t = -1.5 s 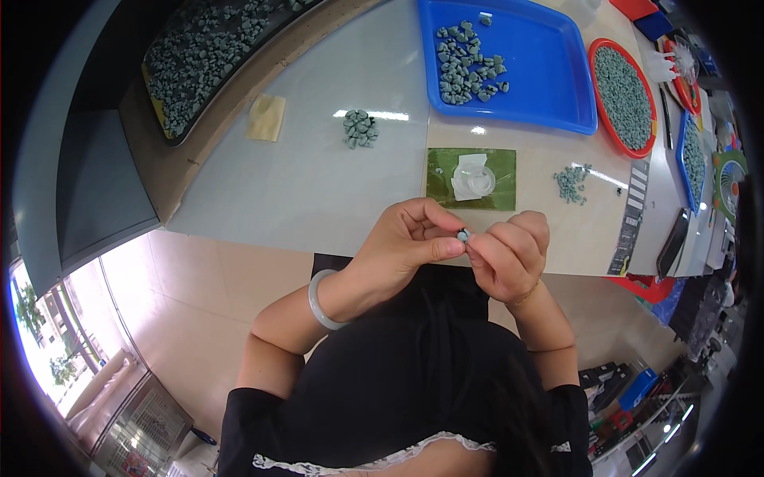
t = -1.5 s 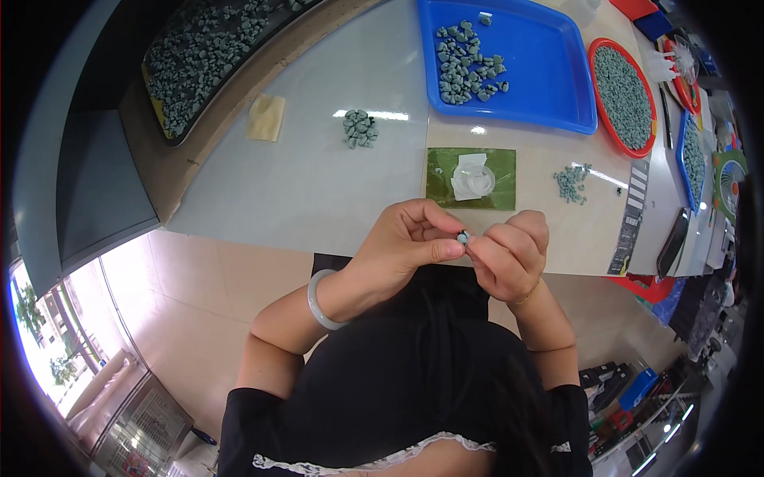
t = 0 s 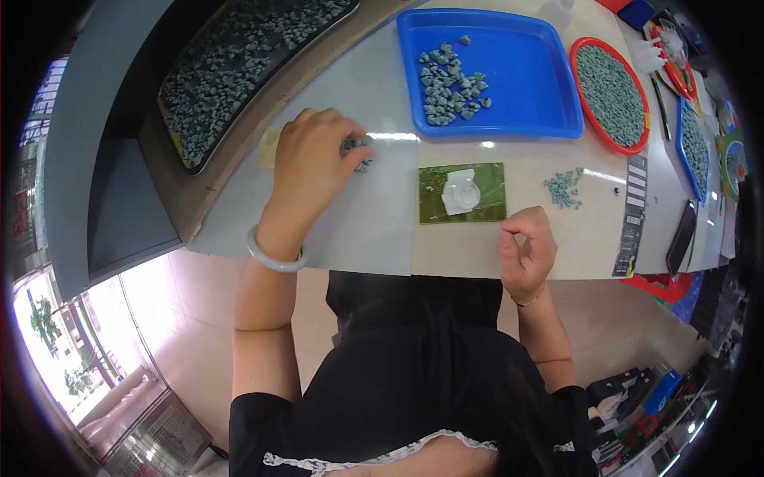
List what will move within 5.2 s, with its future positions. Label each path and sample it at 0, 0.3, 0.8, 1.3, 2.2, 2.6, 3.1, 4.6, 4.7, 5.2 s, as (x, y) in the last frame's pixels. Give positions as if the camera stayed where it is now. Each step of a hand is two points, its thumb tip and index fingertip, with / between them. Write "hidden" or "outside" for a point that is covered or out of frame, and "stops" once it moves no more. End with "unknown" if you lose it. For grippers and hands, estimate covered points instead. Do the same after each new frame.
grey-green molded toy piece: hidden hidden (346, 147) (377, 181) (438, 250) (424, 233) (408, 222) (437, 235) (435, 228) hidden
tiny grey-green plastic insert: hidden hidden hidden hidden hidden (457, 203) (449, 201) (440, 234) (439, 227) hidden
left hand: (362, 145)/(360, 134) (378, 160)/(377, 155) (364, 168)/(364, 163) (424, 243)/(429, 237) (433, 250)/(435, 250) (419, 238)/(426, 229) (406, 230)/(411, 210) (430, 241)/(432, 224) (428, 234)/(431, 215) (360, 119)/(365, 107)
right hand: (506, 232)/(507, 226) (559, 207)/(561, 202) (586, 170)/(587, 165) (470, 249)/(475, 241) (444, 251)/(450, 245) (467, 204)/(469, 199) (463, 202)/(459, 196) (462, 241)/(479, 235) (478, 234)/(491, 229) (497, 223)/(503, 219)

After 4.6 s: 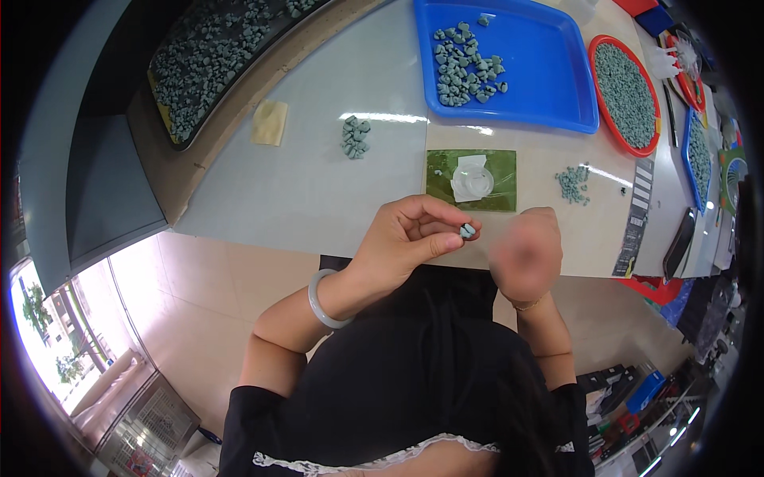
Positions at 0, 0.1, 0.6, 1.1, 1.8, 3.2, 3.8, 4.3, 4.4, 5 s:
grey-green molded toy piece: hidden hidden hidden (362, 130) (325, 119) (459, 249) (453, 227) (451, 234) (452, 230) (457, 229)
tiny grey-green plastic insert: hidden hidden hidden hidden hidden hidden (484, 195) (464, 233) stops
left hand: (459, 238)/(461, 218) (460, 229)/(462, 207) (388, 89)/(394, 76) (361, 114)/(362, 111) (315, 130)/(325, 115) (455, 242)/(455, 240) (442, 235)/(446, 224) (442, 233)/(446, 218) (442, 231)/(447, 217) (450, 237)/(451, 210)
right hand: (491, 238)/(512, 234) (507, 232)/(523, 228) (527, 222)/(535, 218) (611, 190)/(614, 184) (611, 170)/(611, 165) (466, 246)/(474, 241) (498, 198)/(501, 191) (470, 234)/(479, 225) (464, 236)/(474, 228) (463, 233)/(474, 229)

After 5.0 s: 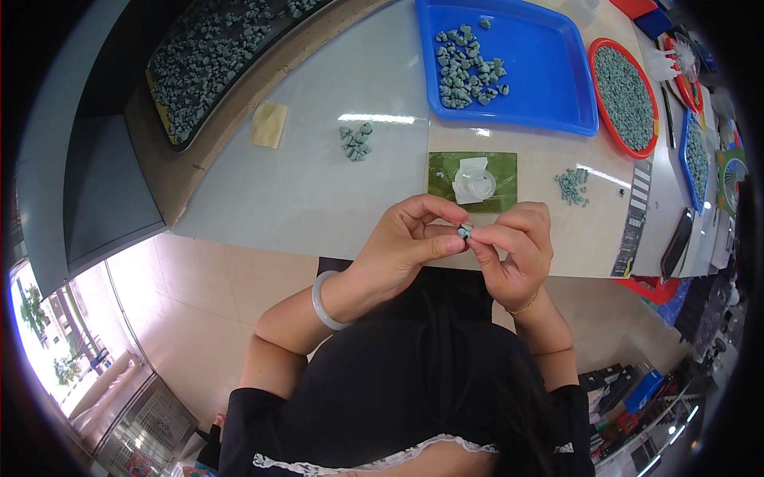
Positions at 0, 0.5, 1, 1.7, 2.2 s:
left hand: (456, 239)/(457, 212) (461, 244)/(459, 215) (451, 84)/(451, 69) (415, 170)/(420, 166) (406, 183)/(413, 176)
right hand: (469, 235)/(481, 231) (473, 244)/(472, 237) (524, 227)/(534, 217) (615, 187)/(617, 184) (604, 176)/(605, 171)

